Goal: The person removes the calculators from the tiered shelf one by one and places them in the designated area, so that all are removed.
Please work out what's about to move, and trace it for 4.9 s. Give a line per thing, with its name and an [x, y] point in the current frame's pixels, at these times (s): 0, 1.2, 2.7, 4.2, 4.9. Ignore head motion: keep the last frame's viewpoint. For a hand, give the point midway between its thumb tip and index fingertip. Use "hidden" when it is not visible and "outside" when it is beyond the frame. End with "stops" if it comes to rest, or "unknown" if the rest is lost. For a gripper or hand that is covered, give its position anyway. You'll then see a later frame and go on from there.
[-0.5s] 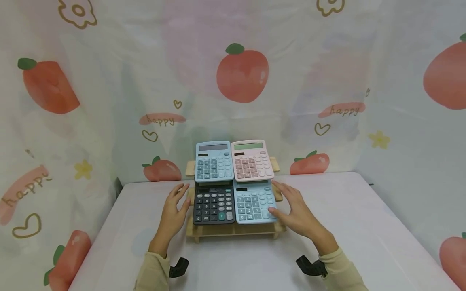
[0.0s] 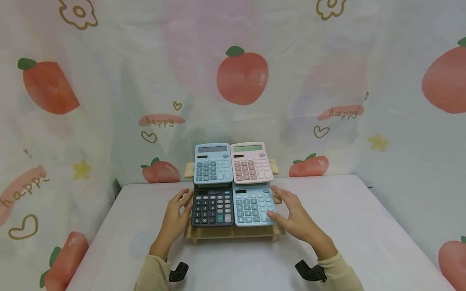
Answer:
light blue calculator: [254, 204] [255, 203] [267, 204] [305, 193] [303, 195]
right hand: [277, 199] [279, 198] [293, 200] [329, 187] [328, 191]

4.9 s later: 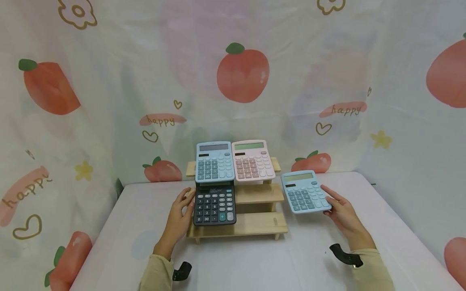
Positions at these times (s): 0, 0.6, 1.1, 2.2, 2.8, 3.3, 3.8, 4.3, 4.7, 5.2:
right hand: [331, 189] [326, 193] [325, 194] [328, 191] [330, 188] [320, 183] [302, 186] [285, 192] [271, 201] [255, 205]

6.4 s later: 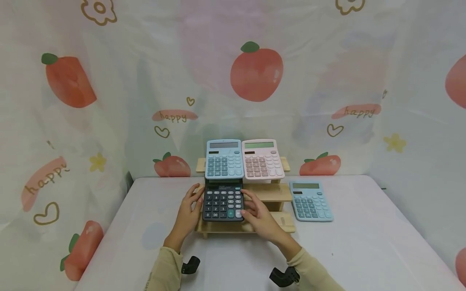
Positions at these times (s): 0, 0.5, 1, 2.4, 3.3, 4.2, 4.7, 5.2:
black calculator: [224, 200] [224, 200] [223, 200] [238, 208] [267, 216] [292, 217] [302, 213] [318, 205]
right hand: [249, 199] [248, 199] [249, 198] [265, 207] [295, 214] [321, 213] [330, 210] [346, 204]

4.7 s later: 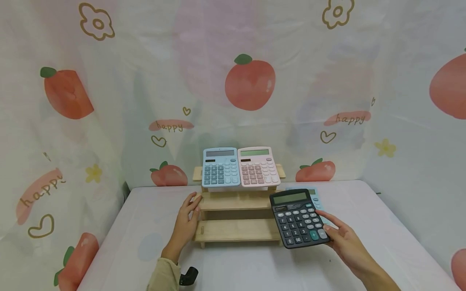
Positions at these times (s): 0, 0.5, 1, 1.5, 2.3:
black calculator: [299, 218] [314, 210] [327, 204] [334, 202] [342, 201]
right hand: [326, 215] [341, 208] [355, 204] [360, 203] [367, 201]

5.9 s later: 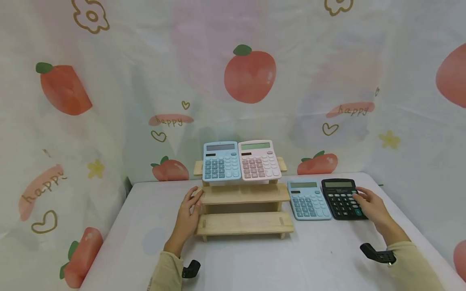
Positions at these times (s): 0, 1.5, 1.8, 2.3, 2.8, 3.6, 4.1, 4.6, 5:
right hand: [364, 188] [319, 177] [314, 177] [306, 175] [296, 172] [286, 166] stops

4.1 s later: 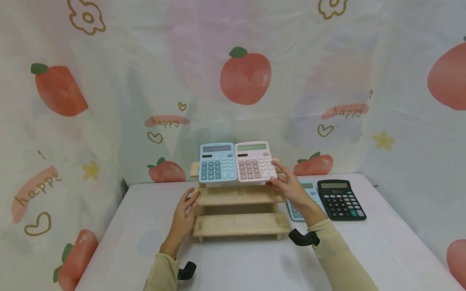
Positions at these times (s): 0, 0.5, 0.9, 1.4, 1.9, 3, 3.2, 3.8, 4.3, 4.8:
pink calculator: [255, 161] [255, 162] [255, 162] [259, 161] [264, 166] [281, 179] [285, 182] [292, 192] [302, 200] [312, 208]
right hand: [279, 169] [280, 169] [280, 169] [285, 169] [291, 173] [310, 188] [314, 191] [322, 202] [332, 209] [342, 219]

